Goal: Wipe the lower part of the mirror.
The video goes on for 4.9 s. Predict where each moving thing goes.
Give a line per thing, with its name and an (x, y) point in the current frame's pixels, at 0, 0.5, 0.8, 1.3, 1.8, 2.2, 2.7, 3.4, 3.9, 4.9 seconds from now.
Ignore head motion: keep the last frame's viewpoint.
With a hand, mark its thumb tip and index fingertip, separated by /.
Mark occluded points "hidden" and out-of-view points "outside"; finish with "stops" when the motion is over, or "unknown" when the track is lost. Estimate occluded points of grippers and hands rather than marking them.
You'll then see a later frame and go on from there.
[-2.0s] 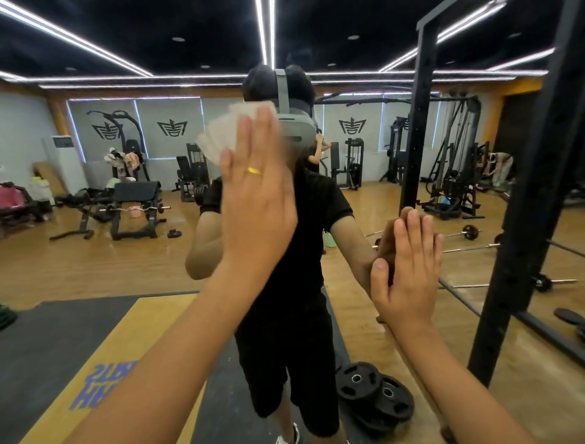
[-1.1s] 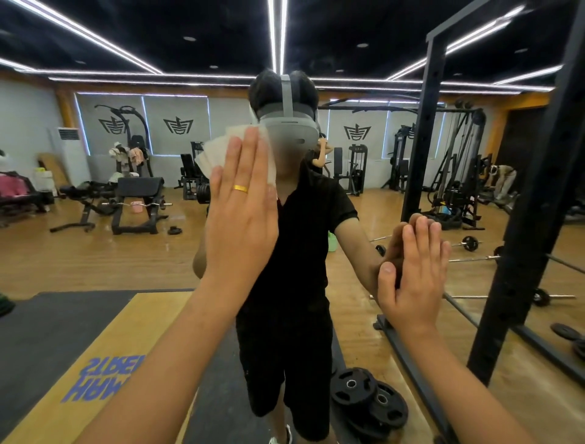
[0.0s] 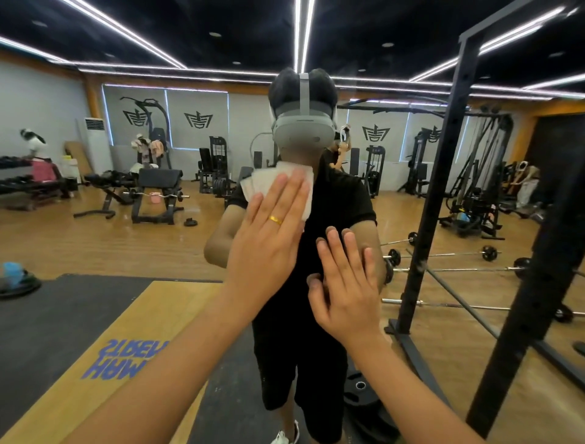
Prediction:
white folded paper tissues: (274, 188) (251, 191) (255, 199) (225, 137) (231, 148) (230, 185) (211, 187) (173, 159) (170, 148) (119, 148)
left hand: (292, 218)/(296, 176) (275, 220)/(277, 180) (279, 229)/(280, 190) (244, 175)/(247, 125) (240, 186)/(249, 139) (243, 218)/(248, 174) (221, 226)/(227, 180) (198, 195)/(194, 145) (198, 183)/(196, 131) (149, 177)/(140, 131)
right hand: (318, 271)/(326, 235) (318, 270)/(325, 233) (318, 271)/(326, 236) (320, 271)/(327, 236) (318, 273)/(328, 236) (319, 273)/(329, 237) (320, 273)/(330, 237) (319, 272)/(328, 236) (287, 274)/(295, 235) (232, 279)/(237, 242)

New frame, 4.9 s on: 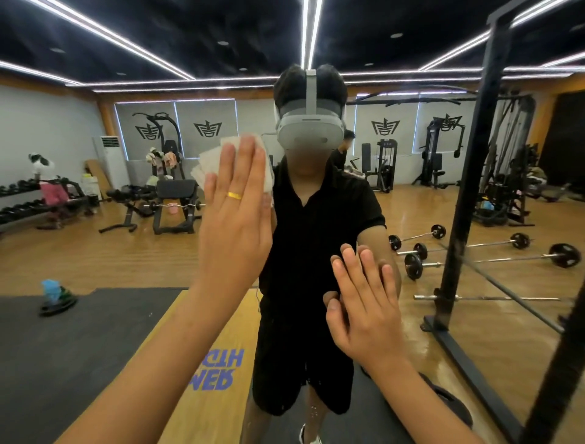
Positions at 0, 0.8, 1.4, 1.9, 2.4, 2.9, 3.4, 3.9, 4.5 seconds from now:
white folded paper tissues: (230, 165) (218, 233) (196, 114) (208, 112) (151, 213) (132, 255) (116, 208) (102, 213) (81, 206)
left hand: (258, 192)/(250, 145) (232, 264)/(245, 226) (221, 157)/(217, 101) (225, 154)/(229, 101) (163, 247)/(170, 207) (153, 289)/(147, 249) (140, 238)/(130, 194) (125, 246)/(116, 203) (107, 234)/(97, 190)
right hand: (335, 292)/(340, 253) (323, 302)/(333, 257) (269, 301)/(283, 263) (270, 302)/(284, 264) (275, 302)/(287, 263) (249, 308)/(273, 264) (197, 300)/(196, 260) (198, 300)/(197, 260) (198, 303)/(205, 264)

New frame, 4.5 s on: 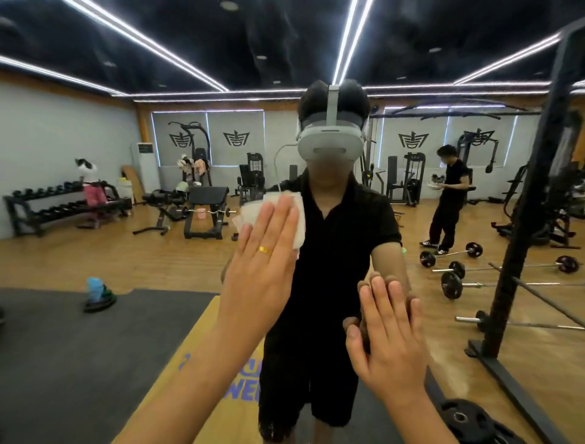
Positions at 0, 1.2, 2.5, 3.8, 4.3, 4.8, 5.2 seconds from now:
white folded paper tissues: (270, 219) (261, 235) (193, 159) (154, 271) (104, 144) (126, 175) (140, 262)
left hand: (288, 247)/(289, 204) (279, 266)/(285, 227) (218, 190)/(208, 145) (170, 302)/(171, 264) (130, 179)/(111, 127) (150, 210)/(140, 161) (160, 289)/(159, 254)
right hand: (356, 321)/(370, 282) (356, 320)/(371, 279) (273, 316)/(292, 280) (242, 331)/(246, 289) (225, 322)/(226, 284) (225, 321)/(222, 284) (227, 322)/(228, 285)

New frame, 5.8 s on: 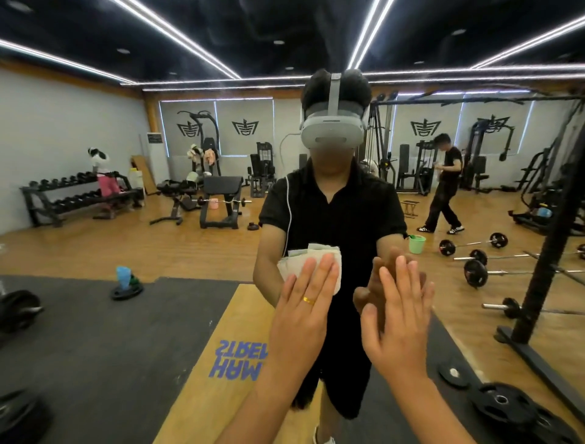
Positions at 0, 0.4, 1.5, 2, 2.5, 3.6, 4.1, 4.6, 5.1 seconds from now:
white folded paper tissues: (309, 266) (243, 128) (282, 83) (277, 138) (236, 237) (229, 205) (224, 165) (200, 149) (131, 179)
left hand: (328, 296)/(329, 259) (270, 161)/(262, 114) (300, 127)/(309, 64) (288, 178)/(290, 129) (260, 265)/(256, 226) (72, 247)/(44, 214) (77, 247)/(47, 214) stops
right hand: (372, 301)/(386, 262) (343, 285)/(359, 254) (340, 285)/(358, 254) (343, 283)/(359, 252) (346, 285)/(361, 253) (207, 220)/(242, 193) (201, 165)/(248, 146) (190, 158)/(203, 127) (149, 200)/(119, 168)

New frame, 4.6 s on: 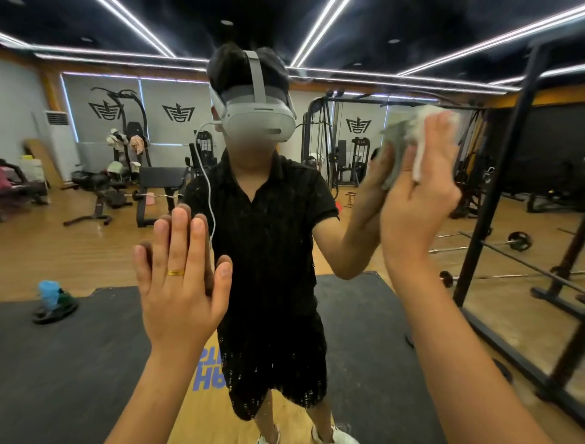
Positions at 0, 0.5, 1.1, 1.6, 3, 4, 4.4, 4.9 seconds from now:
white folded paper tissues: (433, 139) (314, 172) (275, 145) (298, 99) (287, 160) (193, 130) (247, 81) (210, 47)
left hand: (218, 259)/(188, 218) (220, 258)/(192, 217) (219, 260)/(191, 218) (221, 258)/(192, 217) (221, 256)/(194, 215) (106, 246)/(52, 198) stops
right hand: (414, 149)/(440, 115) (322, 196)/(318, 158) (300, 158)/(272, 117) (315, 123)/(304, 69) (283, 187)/(287, 138) (214, 156)/(185, 98) (251, 114)/(246, 47) (222, 87)/(209, 12)

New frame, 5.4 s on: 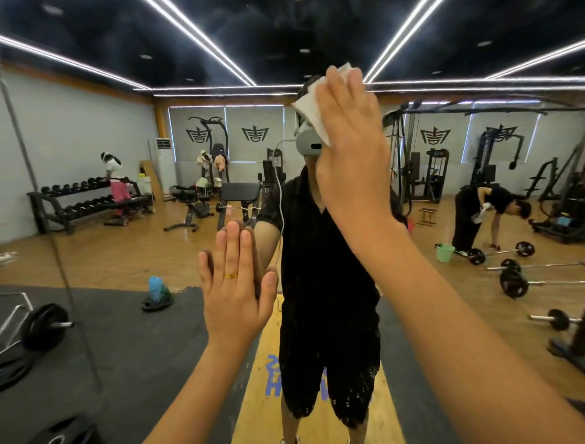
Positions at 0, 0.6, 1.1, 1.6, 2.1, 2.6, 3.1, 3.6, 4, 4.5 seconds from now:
white folded paper tissues: (324, 101) (289, 135) (260, 120) (258, 168) (209, 169) (198, 186) (199, 176) (97, 67) (41, 81) (89, 67)
left hand: (266, 266)/(240, 228) (267, 265)/(241, 226) (185, 263)/(153, 226) (186, 264)/(158, 231) (183, 263)/(154, 230) (183, 265)/(154, 231) (173, 267)/(140, 227) (129, 251)/(100, 214) stops
right hand: (333, 139)/(330, 80) (314, 161)/(288, 112) (278, 151)/(252, 100) (279, 189)/(242, 143) (243, 177)/(198, 145) (215, 203)/(187, 175) (209, 193)/(187, 162) (122, 97)/(79, 45) (77, 108)/(14, 51) (120, 98)/(78, 41)

